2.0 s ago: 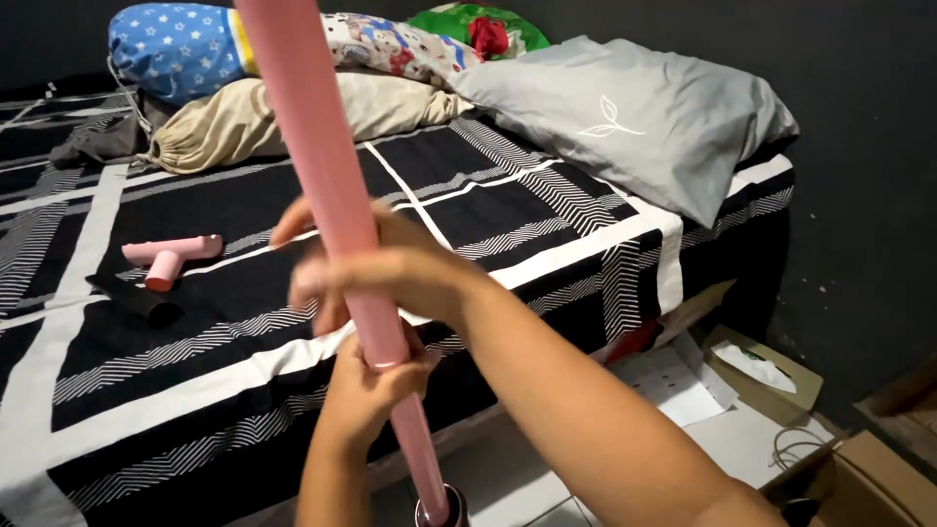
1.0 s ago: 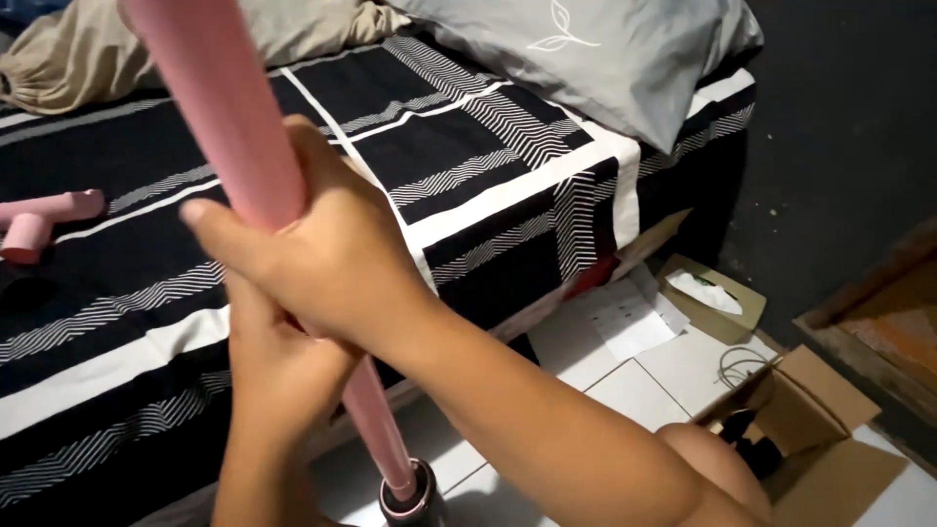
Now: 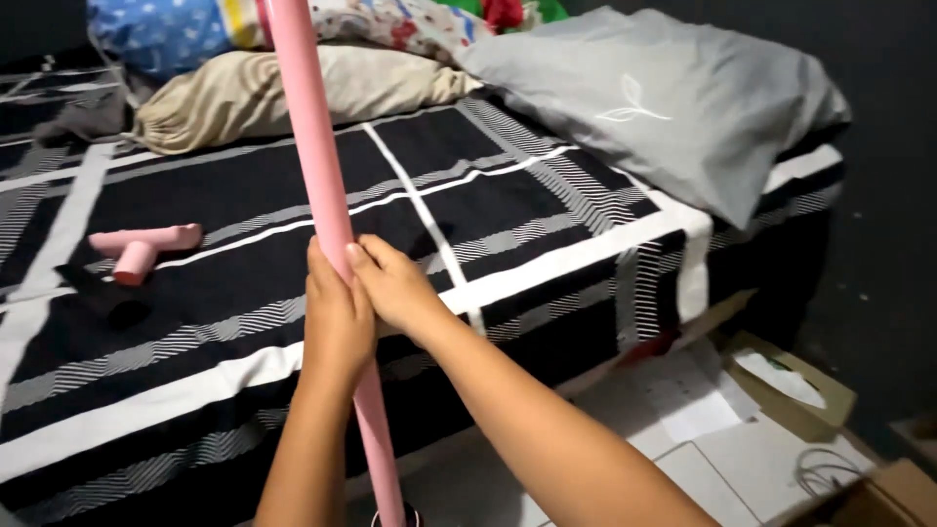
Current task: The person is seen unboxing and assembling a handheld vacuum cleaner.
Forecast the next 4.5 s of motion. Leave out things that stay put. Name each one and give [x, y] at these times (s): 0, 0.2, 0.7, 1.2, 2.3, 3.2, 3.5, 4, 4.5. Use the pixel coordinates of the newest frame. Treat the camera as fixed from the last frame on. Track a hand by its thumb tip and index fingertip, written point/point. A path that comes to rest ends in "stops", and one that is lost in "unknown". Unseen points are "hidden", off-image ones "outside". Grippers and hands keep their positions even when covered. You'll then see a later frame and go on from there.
pink stick vacuum with extension tube: [348, 293] [336, 294] [338, 314] [331, 313] [304, 458] stops
wide pink vacuum floor head: hidden hidden hidden hidden [505, 404] [513, 413] [513, 423] [556, 425] [561, 400]
left hand: [352, 268]/[317, 233] [336, 283]/[300, 241] [340, 288]/[292, 247] [346, 287]/[279, 258] [525, 442]/[508, 414] [536, 469]/[529, 458] [500, 457]/[506, 464] [524, 428]/[494, 445] [565, 407]/[549, 390]
right hand: [349, 250]/[346, 256] [337, 272]/[332, 270] [338, 291]/[333, 280] [350, 301]/[344, 281] [528, 436]/[531, 421] [527, 436]/[537, 417] [521, 454]/[542, 439] [570, 425]/[576, 416] [649, 384]/[611, 351]

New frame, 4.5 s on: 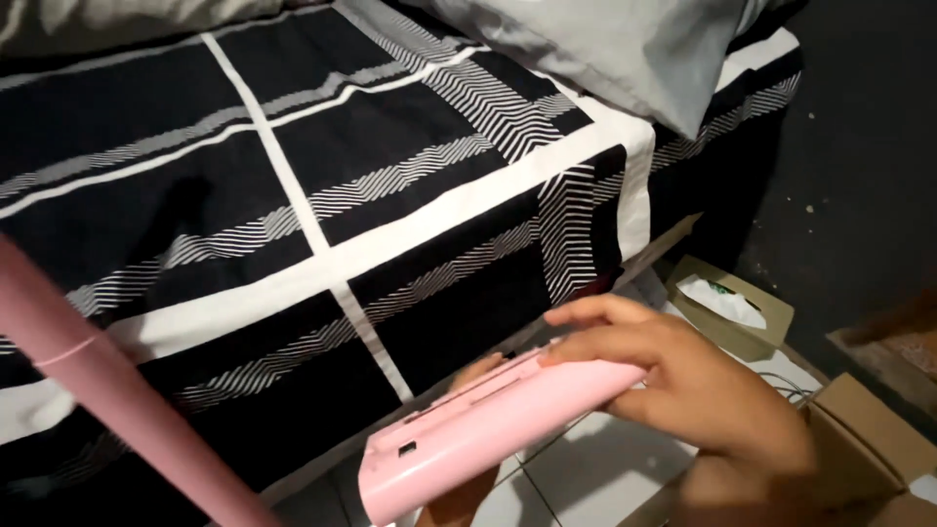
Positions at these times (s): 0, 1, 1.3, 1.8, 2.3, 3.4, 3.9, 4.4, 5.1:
pink stick vacuum with extension tube: [124, 403] [124, 403] [141, 366] outside hidden hidden hidden hidden hidden
wide pink vacuum floor head: [490, 425] outside outside hidden hidden hidden hidden hidden hidden
left hand: [502, 410]/[481, 385] outside outside unknown
right hand: [608, 407]/[550, 365] [21, 170]/outside outside unknown

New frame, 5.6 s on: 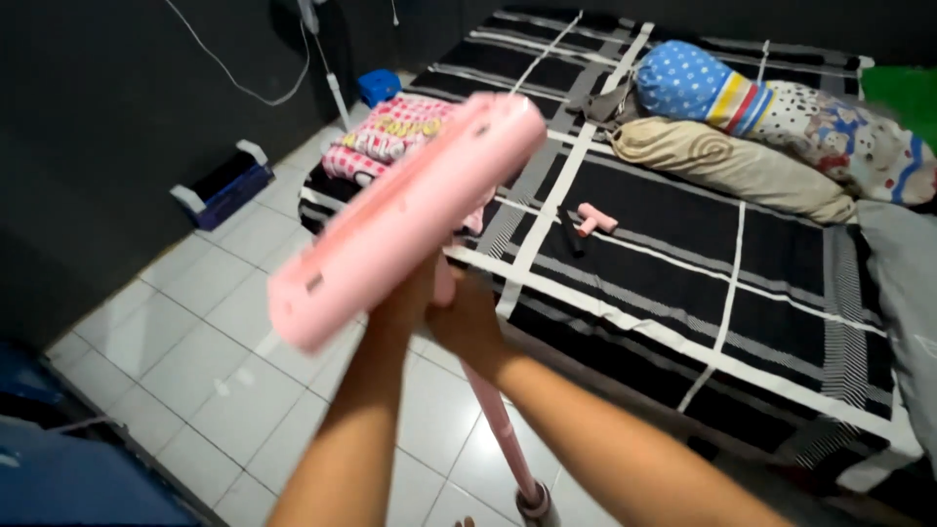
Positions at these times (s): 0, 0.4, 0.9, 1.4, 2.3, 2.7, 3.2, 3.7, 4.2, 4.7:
pink stick vacuum with extension tube: [502, 429] [445, 382] [426, 371] [423, 371] [409, 378] [417, 381] [414, 393] [415, 403] [432, 399] [436, 397]
wide pink vacuum floor head: [407, 217] [310, 102] [292, 113] [225, 124] [221, 115] [204, 138] [258, 182] [259, 131] [241, 149] [229, 75]
left hand: [432, 206]/[417, 186] [392, 177]/[382, 168] [379, 178]/[363, 166] [278, 141]/[304, 102] [173, 171]/[232, 100] [239, 169]/[242, 116] [225, 160]/[235, 109] [260, 281]/[268, 235] [244, 176]/[263, 135] [290, 221]/[309, 186]
right hand: [423, 296]/[420, 285] [356, 216]/[366, 210] [351, 224]/[370, 202] [352, 245]/[363, 221] [339, 253]/[355, 221] [334, 266]/[356, 228] [350, 303]/[339, 272] [329, 268]/[344, 235] [351, 276]/[360, 245] [335, 252]/[351, 221]

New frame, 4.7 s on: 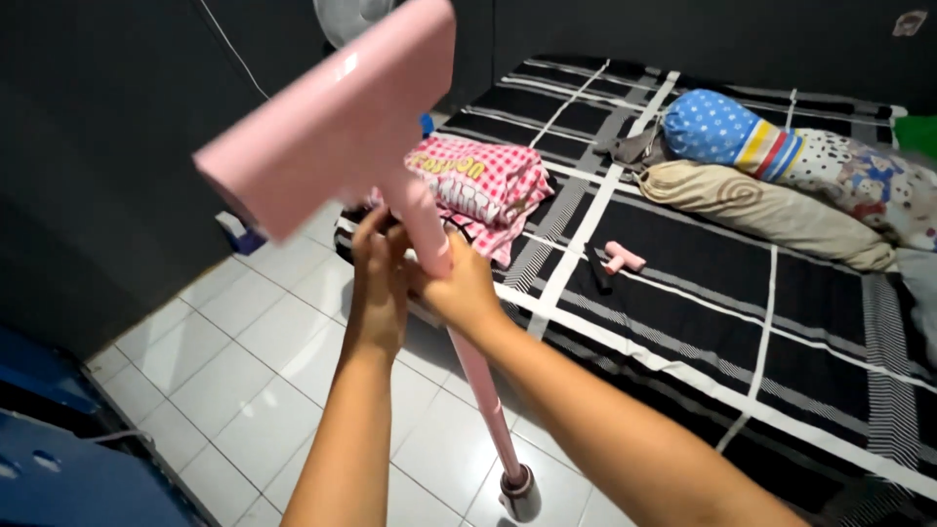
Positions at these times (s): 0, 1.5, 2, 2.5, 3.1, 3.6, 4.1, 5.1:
pink stick vacuum with extension tube: [495, 413] [414, 314] [408, 303] [421, 371] [356, 375] [308, 307] [284, 268] [249, 245]
wide pink vacuum floor head: [334, 117] hidden hidden [284, 225] [278, 282] [262, 227] [260, 205] [258, 193]
left hand: [374, 241]/[387, 212] [455, 344]/[442, 331] [404, 250]/[390, 254] [376, 315]/[388, 316] [333, 360]/[373, 365] [291, 293]/[324, 307] [269, 253]/[292, 264] [245, 230]/[263, 244]
right hand: [408, 271]/[421, 244] [379, 272]/[385, 246] [413, 285]/[410, 258] [400, 346]/[401, 345] [336, 352]/[339, 366] [303, 286]/[297, 303] [283, 248]/[279, 264] [253, 230]/[258, 246]

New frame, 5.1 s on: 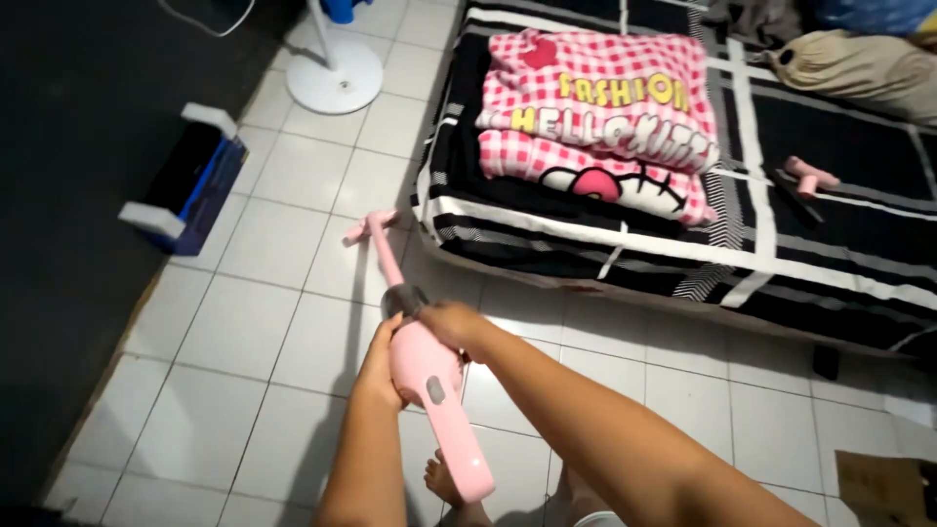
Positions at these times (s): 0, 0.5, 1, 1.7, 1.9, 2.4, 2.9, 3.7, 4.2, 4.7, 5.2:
pink stick vacuum with extension tube: [416, 334] [404, 320] [343, 263] [275, 155] [269, 98] [290, 31] [319, 9] outside outside outside outside
wide pink vacuum floor head: [370, 225] [355, 236] [329, 207] [316, 90] [304, 36] outside outside outside outside outside outside
left hand: [403, 312]/[431, 319] [387, 301]/[416, 304] [307, 266]/[348, 277] [229, 174]/[269, 192] [228, 117]/[263, 139] [254, 29]/[285, 53] [288, 19]/[306, 44] outside outside outside outside
right hand: [416, 307]/[416, 322] [407, 320]/[429, 323] [328, 315]/[320, 328] [250, 182]/[252, 198] [249, 106]/[244, 139] [287, 50]/[284, 76] [306, 19]/[296, 45] outside outside outside outside

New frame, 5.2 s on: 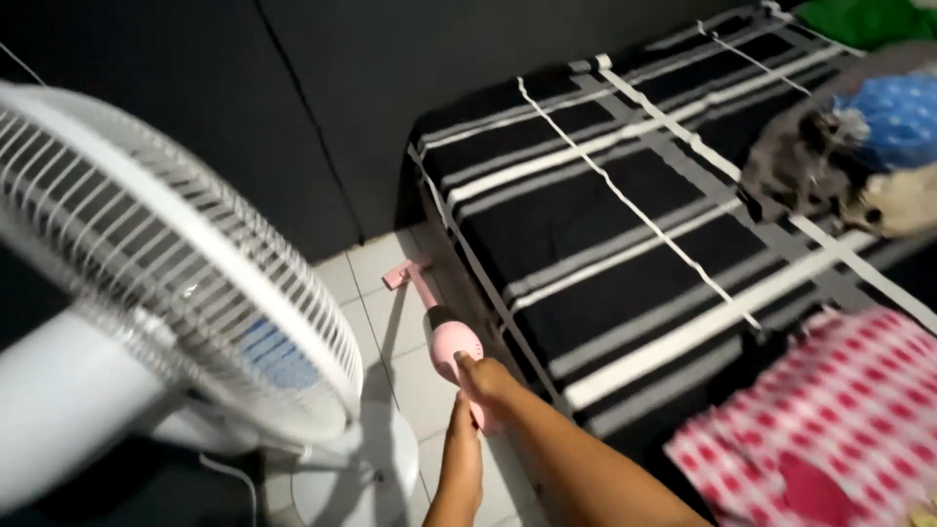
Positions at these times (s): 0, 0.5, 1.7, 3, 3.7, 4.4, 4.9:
pink stick vacuum with extension tube: [452, 340] [430, 338] outside outside outside outside outside
wide pink vacuum floor head: [406, 272] [389, 249] outside outside outside outside outside
left hand: [460, 397]/[473, 383] [434, 393]/[431, 384] outside outside outside outside outside
right hand: [460, 354]/[472, 380] [433, 372]/[445, 376] outside outside outside outside outside

